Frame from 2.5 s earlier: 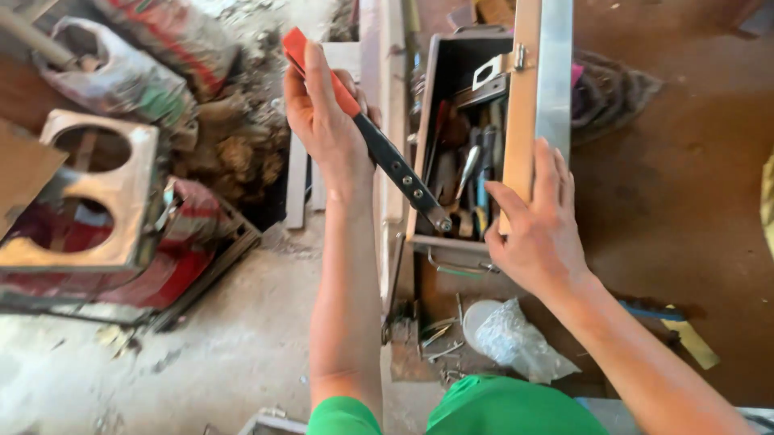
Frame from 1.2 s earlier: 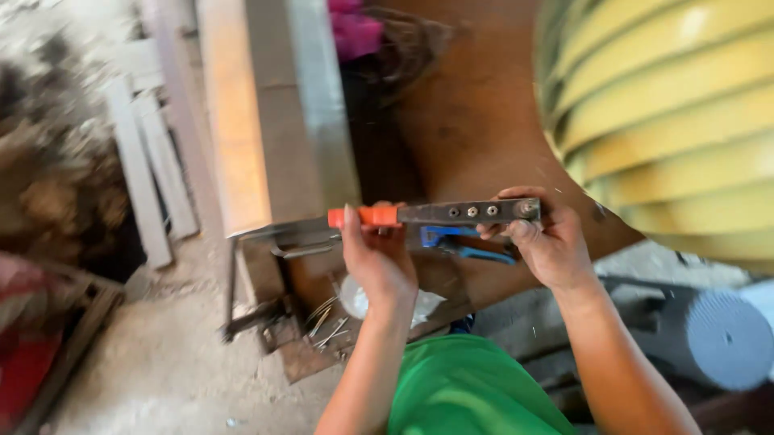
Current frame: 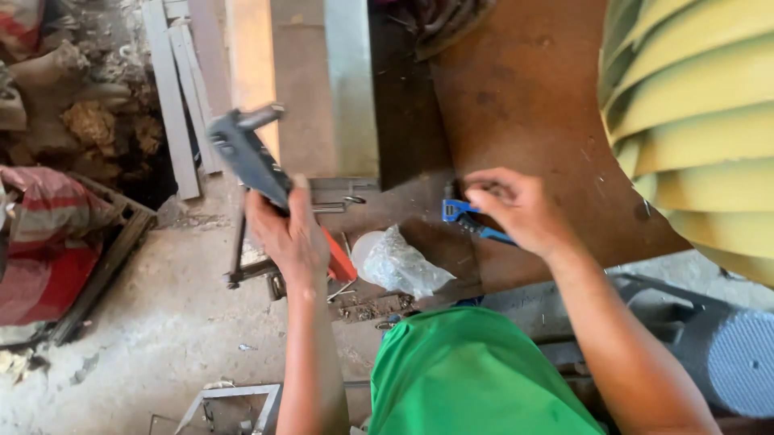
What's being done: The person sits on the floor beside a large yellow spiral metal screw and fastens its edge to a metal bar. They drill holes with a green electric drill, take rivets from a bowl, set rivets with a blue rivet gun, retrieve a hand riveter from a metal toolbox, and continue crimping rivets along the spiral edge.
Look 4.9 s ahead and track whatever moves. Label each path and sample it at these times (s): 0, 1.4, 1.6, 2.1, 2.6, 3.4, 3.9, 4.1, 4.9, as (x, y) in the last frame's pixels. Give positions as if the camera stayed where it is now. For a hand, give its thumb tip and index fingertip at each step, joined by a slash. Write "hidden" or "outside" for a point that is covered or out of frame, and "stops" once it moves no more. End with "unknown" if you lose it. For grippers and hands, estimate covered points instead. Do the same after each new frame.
hand riveter with orange grips: (284, 197) (295, 113) (304, 112) (306, 109) (389, 237) (421, 241) stops
metal toolbox lid: (302, 79) (365, 19) (365, 12) (377, 6) (385, 27) (397, 34) (389, 20) (393, 18) (388, 6)
black and blue hand tool: (372, 111) (372, 111) (372, 111) (372, 111) (372, 111) (372, 111) (360, 95) (340, 98) (316, 91)
left hand: (299, 182)/(284, 187) (309, 101)/(296, 93) (311, 99)/(306, 96) (314, 98)/(305, 99) (391, 244)/(388, 229) (394, 169)/(383, 178) (364, 103)/(341, 92) (342, 96)/(323, 90) (314, 84)/(295, 80)
right hand: (474, 197)/(469, 182) (430, 82)/(448, 48) (421, 76)/(446, 35) (428, 77)/(452, 39) (430, 73)/(455, 34) (441, 90)/(466, 58) (429, 98)/(458, 64) (434, 91)/(464, 60) (418, 75)/(452, 43)

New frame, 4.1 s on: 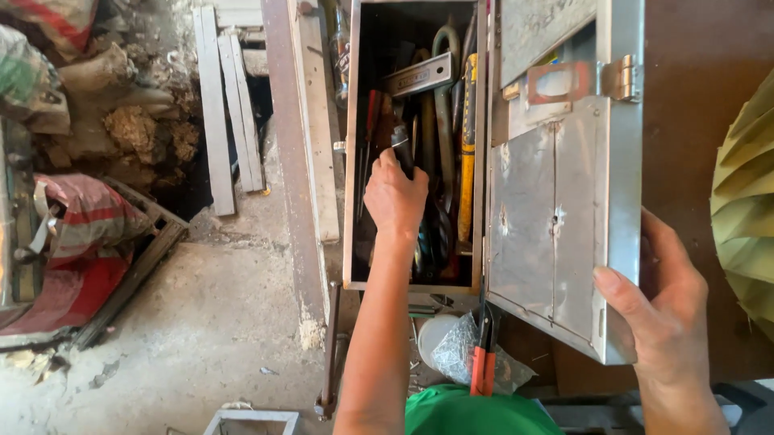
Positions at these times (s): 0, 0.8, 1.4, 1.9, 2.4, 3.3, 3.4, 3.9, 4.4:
hand riveter with orange grips: (485, 336) (485, 336) (485, 336) (485, 336) (485, 336) (485, 336) (485, 336) (485, 336) (477, 320)
metal toolbox lid: (564, 169) (561, 161) (573, 172) (574, 162) (566, 164) (549, 166) (539, 188) (417, 218) (448, 251)
dark locking pliers: hidden hidden hidden hidden hidden (392, 59) (317, 98) outside outside
black and blue hand tool: (406, 163) (387, 164) (394, 164) (394, 164) (394, 164) (394, 164) (394, 164) hidden hidden
metal try square: (418, 75) (418, 75) (418, 75) (409, 57) (416, 72) (416, 72) (416, 72) hidden hidden
left hand: (416, 170)/(393, 161) (390, 163)/(366, 157) (461, 129)/(441, 103) (435, 124)/(427, 101) (462, 124)/(427, 107) (383, 66)/(367, 99) (298, 111)/(290, 138) outside outside
right hand: (604, 271)/(623, 206) (588, 251)/(616, 186) (603, 262)/(624, 205) (616, 258)/(630, 206) (601, 265)/(623, 197) (552, 274)/(594, 193) (503, 282)/(537, 207) (335, 253)/(340, 229) outside

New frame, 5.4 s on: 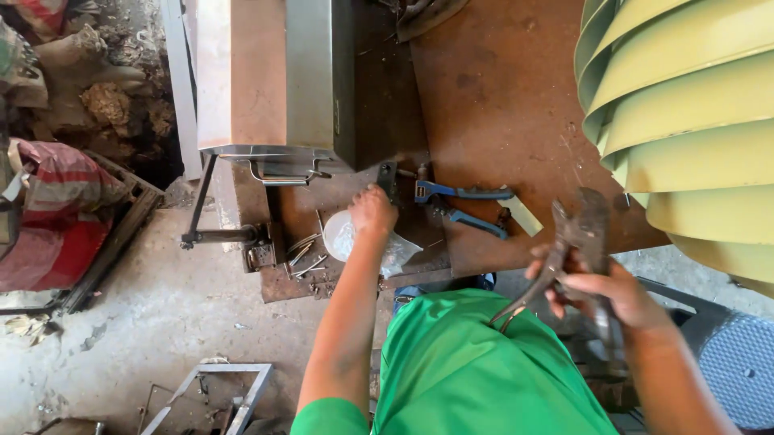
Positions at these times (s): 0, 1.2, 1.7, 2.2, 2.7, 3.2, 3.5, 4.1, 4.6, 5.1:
hand riveter with orange grips: (382, 199) (460, 219) (465, 222) (462, 211) (464, 214) (452, 230) (421, 237) (443, 233) (454, 236) (452, 237)
dark locking pliers: (578, 268) (528, 250) (527, 252) (526, 252) (519, 254) (495, 256) (527, 213) (560, 214) stops
left hand: (397, 209)/(370, 189) (469, 221)/(485, 190) (473, 227)/(488, 193) (476, 227)/(475, 178) (471, 230)/(471, 173) (453, 253)/(442, 214) (445, 229)/(434, 213) (467, 235)/(458, 206) (477, 233)/(470, 209) (473, 236)/(471, 211)
right hand: (571, 279)/(539, 249) (524, 295)/(506, 270) (523, 297)/(498, 264) (525, 297)/(507, 280) (505, 283)/(513, 289) (510, 283)/(515, 246) (529, 236)/(548, 221) (459, 217)/(470, 212) (463, 217)/(474, 212) (467, 225)/(469, 214)

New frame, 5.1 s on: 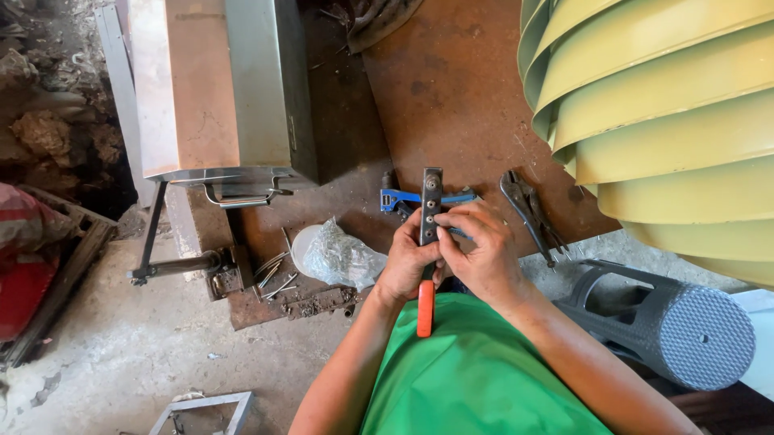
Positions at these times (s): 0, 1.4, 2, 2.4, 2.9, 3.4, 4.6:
hand riveter with orange grips: (428, 244) (427, 232) (388, 240) (391, 234) (405, 229) (417, 223) (423, 226)
dark locking pliers: (531, 214) (531, 214) (522, 210) (513, 218) (494, 249) (487, 252) (482, 257)
left hand: (449, 241)/(445, 216) (444, 238)/(420, 197) (409, 231)/(391, 209) (414, 234)/(386, 207) (433, 223)/(418, 200) (434, 229)/(413, 192) (436, 239)/(421, 188)
right hand: (442, 231)/(442, 220) (451, 225)/(453, 218) (514, 228)/(536, 217) (500, 216)/(498, 219) (487, 278)/(466, 262) (484, 281)/(477, 259) (482, 291)/(474, 287)

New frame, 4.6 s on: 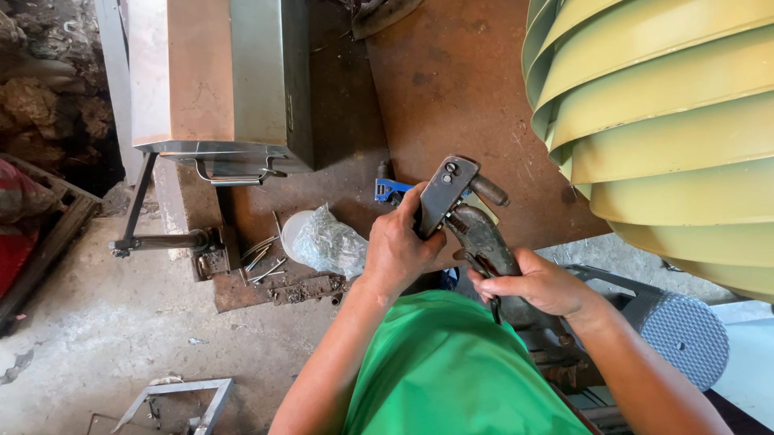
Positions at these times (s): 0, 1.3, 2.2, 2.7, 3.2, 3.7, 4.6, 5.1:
hand riveter with orange grips: (428, 221) (421, 222) (419, 225) (411, 224) (402, 233) stops
dark locking pliers: (490, 254) (493, 188) stops
small riveter nozzle: hidden (436, 216) (436, 218) (445, 216) (450, 236) (445, 238) stops
left hand: (440, 234)/(428, 183) (440, 226)/(415, 190) (437, 228)/(415, 189) (429, 224)/(405, 190) (421, 230)/(402, 207) (417, 234)/(398, 198) (417, 236)/(400, 202) (418, 237)/(402, 204)
right hand: (484, 289)/(476, 285) (442, 211)/(439, 206) (446, 217)/(446, 203) (449, 223)/(449, 212) (449, 240)/(453, 233) (466, 190)/(460, 212) (463, 202)/(464, 192) (464, 204)/(469, 184)

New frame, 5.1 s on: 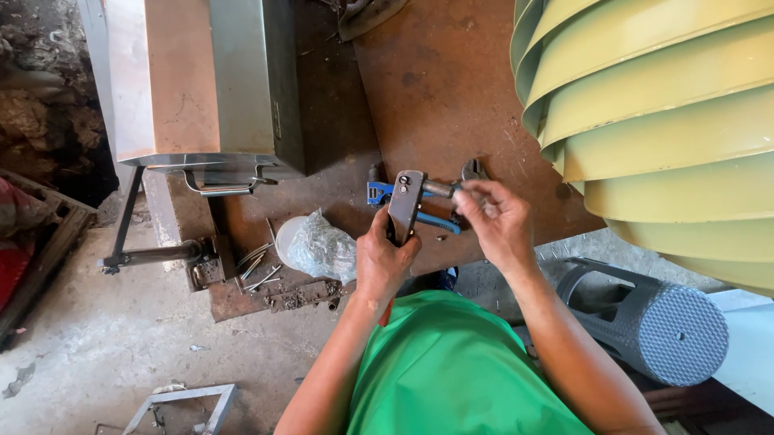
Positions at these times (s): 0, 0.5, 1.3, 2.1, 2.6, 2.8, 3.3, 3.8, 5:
hand riveter with orange grips: (400, 233) (402, 238) (415, 232) (423, 234) (412, 236) (396, 243) (394, 250) (390, 244) (400, 229)
dark locking pliers: (474, 176) (474, 176) (474, 176) (474, 176) (474, 176) (479, 204) (492, 211) (469, 242) (433, 253)
small riveter nozzle: (458, 191) (443, 216) (433, 220) (441, 222) hidden hidden hidden hidden hidden
left hand: (413, 238)/(397, 204) (423, 238)/(413, 218) (434, 237)/(415, 201) (443, 238)/(422, 203) (431, 240)/(413, 208) (415, 242)/(400, 217) (420, 243)/(407, 223) (415, 235)/(404, 221) (417, 242)/(395, 195)
right hand: (458, 203)/(462, 183) (447, 223)/(450, 212) (435, 226)/(441, 218) (442, 220)/(445, 222) (441, 223)/(441, 222) (477, 205)/(495, 197) (501, 189)/(484, 194) (490, 239)/(471, 230) (496, 260)/(478, 206)

